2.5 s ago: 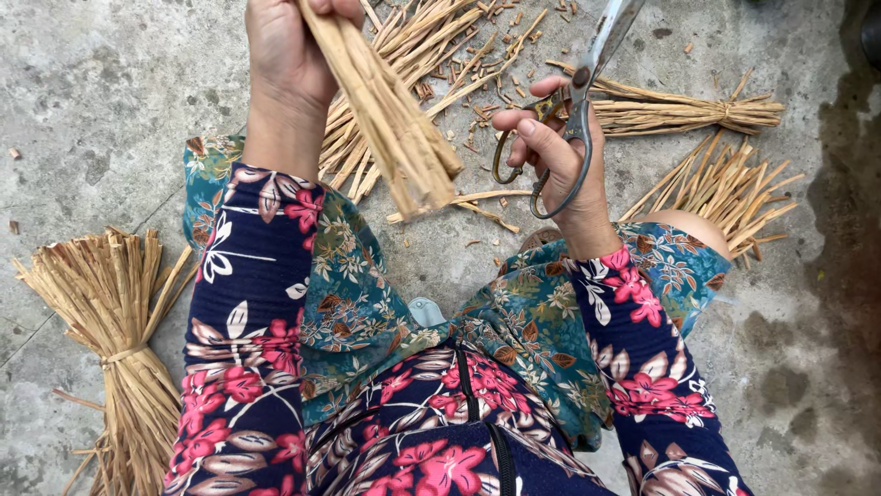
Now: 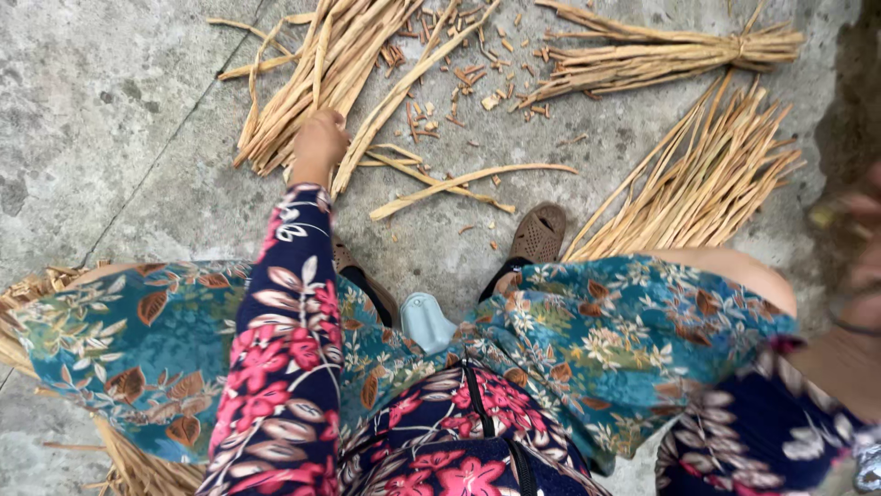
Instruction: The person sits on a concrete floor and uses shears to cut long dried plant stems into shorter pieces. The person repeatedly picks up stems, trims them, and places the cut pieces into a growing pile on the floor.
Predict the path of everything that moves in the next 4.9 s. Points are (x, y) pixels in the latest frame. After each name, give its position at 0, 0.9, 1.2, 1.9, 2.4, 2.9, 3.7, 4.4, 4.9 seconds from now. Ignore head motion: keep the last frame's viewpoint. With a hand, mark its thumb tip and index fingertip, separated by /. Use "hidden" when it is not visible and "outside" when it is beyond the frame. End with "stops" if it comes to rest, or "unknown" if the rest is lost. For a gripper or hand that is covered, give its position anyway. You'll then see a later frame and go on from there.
metal shears: (856, 269) (711, 137) (709, 119) (712, 106) (625, 151) (587, 151) (607, 173) (502, 212) (581, 199)
handful of dried stems: (392, 103) (424, 128) (439, 40) (458, 148) (326, 102) (354, 97) (296, 100) (281, 103) (266, 96)
left hand: (349, 135)/(339, 121) (399, 145)/(398, 140) (440, 93)/(429, 79) (479, 175)/(480, 169) (297, 70)/(307, 19) (360, 90)/(349, 18) (256, 56)/outside (232, 60)/(199, 6) (254, 66)/(236, 18)
right hand: (869, 256)/outside (667, 164)/(682, 134) (663, 137)/(676, 112) (662, 127)/(677, 93) (608, 164)/(592, 138) (554, 161)/(540, 134) (536, 202)/(559, 156) (445, 255)/(479, 196) (529, 211)/(540, 187)

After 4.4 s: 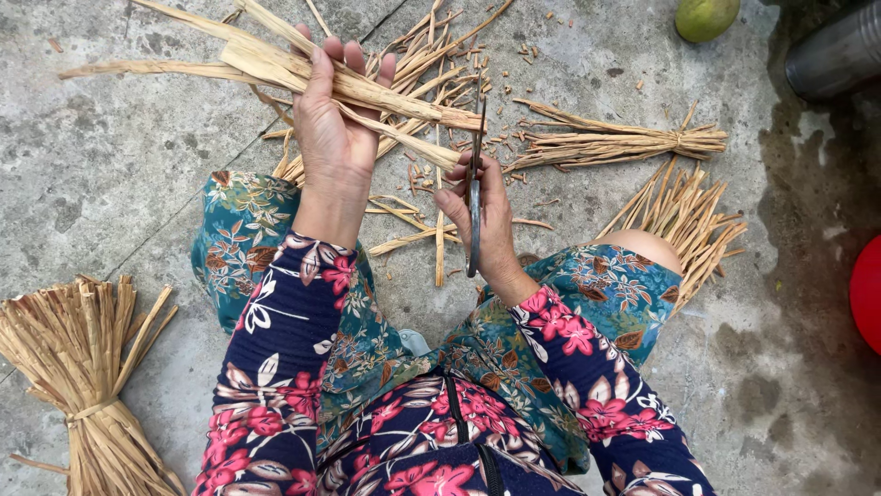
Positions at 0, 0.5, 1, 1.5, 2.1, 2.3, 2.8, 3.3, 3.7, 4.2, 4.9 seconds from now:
metal shears: (476, 168) (527, 151) (462, 166) (443, 254) (529, 163) (529, 152) (582, 140) (554, 153) (517, 171) (562, 153) (598, 149)
handful of dried stems: (337, 83) (327, 83) (399, 117) (363, 113) (367, 110) (406, 112) (400, 122) (399, 130) (401, 129) (404, 135) (418, 215)
left hand: (314, 53)/(299, 27) (326, 57)/(319, 35) (430, 119)/(428, 105) (355, 54)/(364, 44) (386, 94)/(393, 88) (415, 128)/(414, 109) (413, 137)/(410, 114) (415, 144)/(410, 121) (410, 145)/(408, 116) (410, 155)/(416, 120) (408, 229)/(431, 204)
right hand: (435, 195)/(461, 160) (492, 157)/(501, 146) (423, 191)/(445, 158) (418, 260)/(429, 232) (494, 178)/(520, 144) (496, 177)/(520, 142) (541, 159)/(558, 148) (521, 170)/(537, 158) (487, 194)/(508, 173) (530, 164)/(542, 156) (588, 172)/(567, 156)

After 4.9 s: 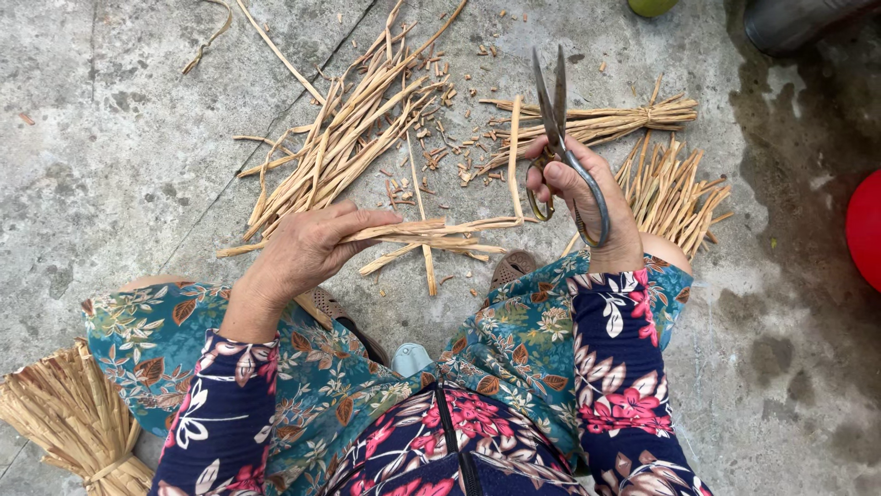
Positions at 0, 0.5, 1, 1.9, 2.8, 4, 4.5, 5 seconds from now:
metal shears: (556, 143) (535, 163) (528, 172) (540, 153) (854, 248) (794, 282) (670, 132) (650, 96)
handful of dried stems: (385, 231) (387, 239) (387, 242) (354, 128) (804, 271) hidden hidden hidden
left hand: (378, 245)/(397, 219) (373, 249)/(392, 224) (370, 251)/(393, 228) (376, 115)/(390, 110) (377, 142)/(384, 137) (344, 179)/(340, 175) (350, 194)/(341, 187) (375, 162)/(374, 161)
right hand: (547, 168)/(528, 154) (536, 190)/(509, 165) (524, 200)/(500, 172) (517, 180)/(520, 150) outside (778, 265)/(791, 259) (648, 150)/(663, 141) (627, 118)/(631, 114)

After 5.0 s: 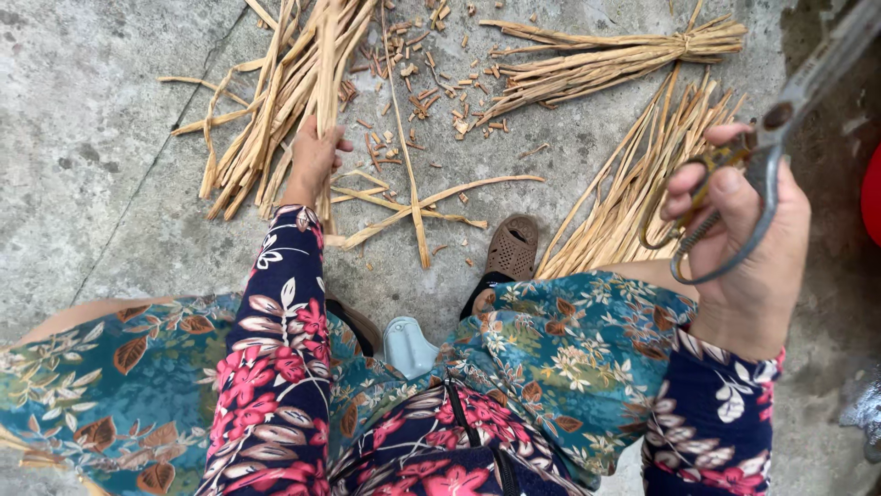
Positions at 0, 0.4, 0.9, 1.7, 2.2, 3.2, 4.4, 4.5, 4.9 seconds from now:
metal shears: (764, 135) (744, 134) (723, 148) (652, 138) (551, 166) (618, 140) (709, 126) (719, 132) (548, 185)
handful of dried stems: (326, 103) (374, 138) (384, 139) (380, 101) (369, 91) (335, 149) (327, 203) (309, 179) (225, 168)
left hand: (340, 128)/(338, 124) (395, 174)/(388, 166) (417, 190)/(392, 183) (393, 109)/(393, 100) (387, 106)/(395, 106) (345, 179)/(346, 180) (311, 240)/(315, 212) (297, 225)/(303, 201) (234, 193)/(252, 189)
right hand: (724, 170)/(721, 149) (703, 174)/(698, 144) (680, 190)/(677, 155) (615, 158)/(615, 131) (527, 213)/(536, 157) (597, 157)/(586, 137) (673, 138)/(657, 135) (683, 137)/(663, 139) (540, 189)/(524, 191)

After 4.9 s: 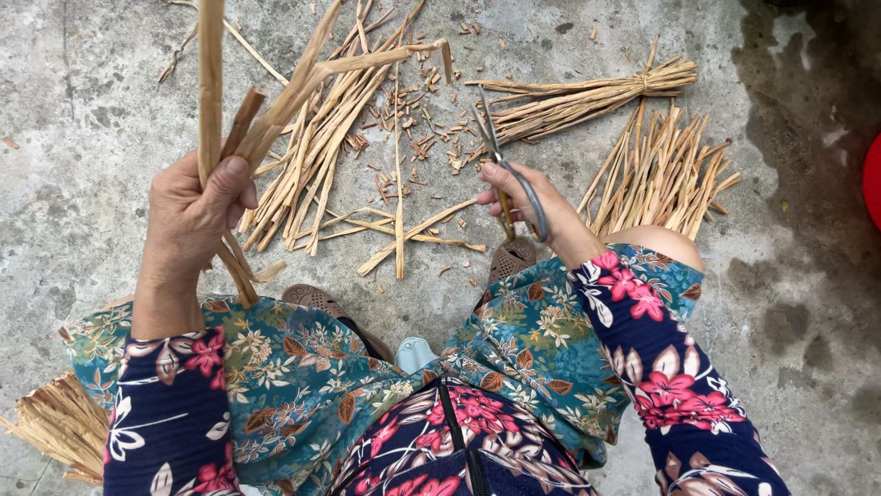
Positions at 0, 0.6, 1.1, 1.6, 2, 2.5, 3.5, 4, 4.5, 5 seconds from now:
metal shears: (500, 165) (521, 139) (432, 207) (452, 153) (426, 150) (409, 138) (356, 168) (699, 185) (641, 310) (658, 284)
handful of dried stems: (234, 145) (221, 145) (212, 146) (215, 134) (258, 124) (276, 118) (277, 112) (658, 127) (662, 241) hidden
left hand: (239, 160)/(254, 165) (219, 159)/(245, 161) (105, 84)/(138, 74) (129, 84)/(166, 98) (219, 88)/(241, 97) (246, 82)/(261, 86) (281, 97)/(285, 81) unknown
right hand: (489, 165)/(485, 178) (529, 132)/(498, 157) (415, 231)/(421, 201) (418, 182)/(428, 154) (393, 174)/(410, 140) (389, 160)/(413, 129) (354, 200)/(356, 154) (655, 177)/(676, 137) (628, 306)/(642, 305) (729, 326)/(714, 317)

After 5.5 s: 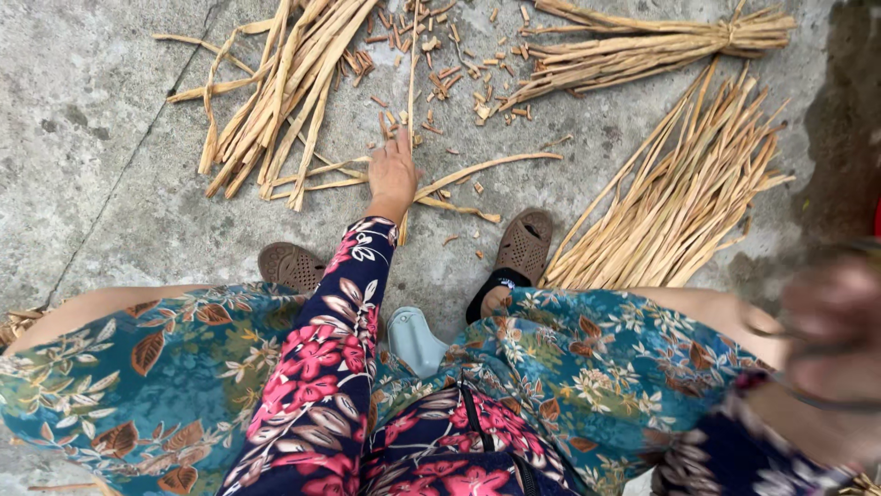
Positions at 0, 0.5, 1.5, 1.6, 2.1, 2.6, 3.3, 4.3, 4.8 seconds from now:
metal shears: (826, 324) (779, 159) (722, 137) (717, 139) (703, 143) (709, 132) (542, 132) (482, 167) (423, 239)
handful of dried stems: hidden (300, 63) (313, 77) (316, 67) (317, 59) (332, 124) (296, 59) (274, 74) (317, 112)
left hand: (419, 171)/(399, 129) (323, 112)/(284, 79) (328, 91)/(323, 83) (322, 100)/(323, 95) (331, 50)/(321, 31) (373, 134)/(364, 111) outside (244, 15)/outside outside/(279, 17)
right hand: (797, 275)/(796, 266) (737, 178)/(735, 161) (667, 163)/(672, 139) (664, 158)/(670, 135) (658, 143)/(662, 129) (664, 140)/(663, 126) (504, 156)/(510, 130) (455, 202)/(478, 152) (403, 252)/(416, 211)

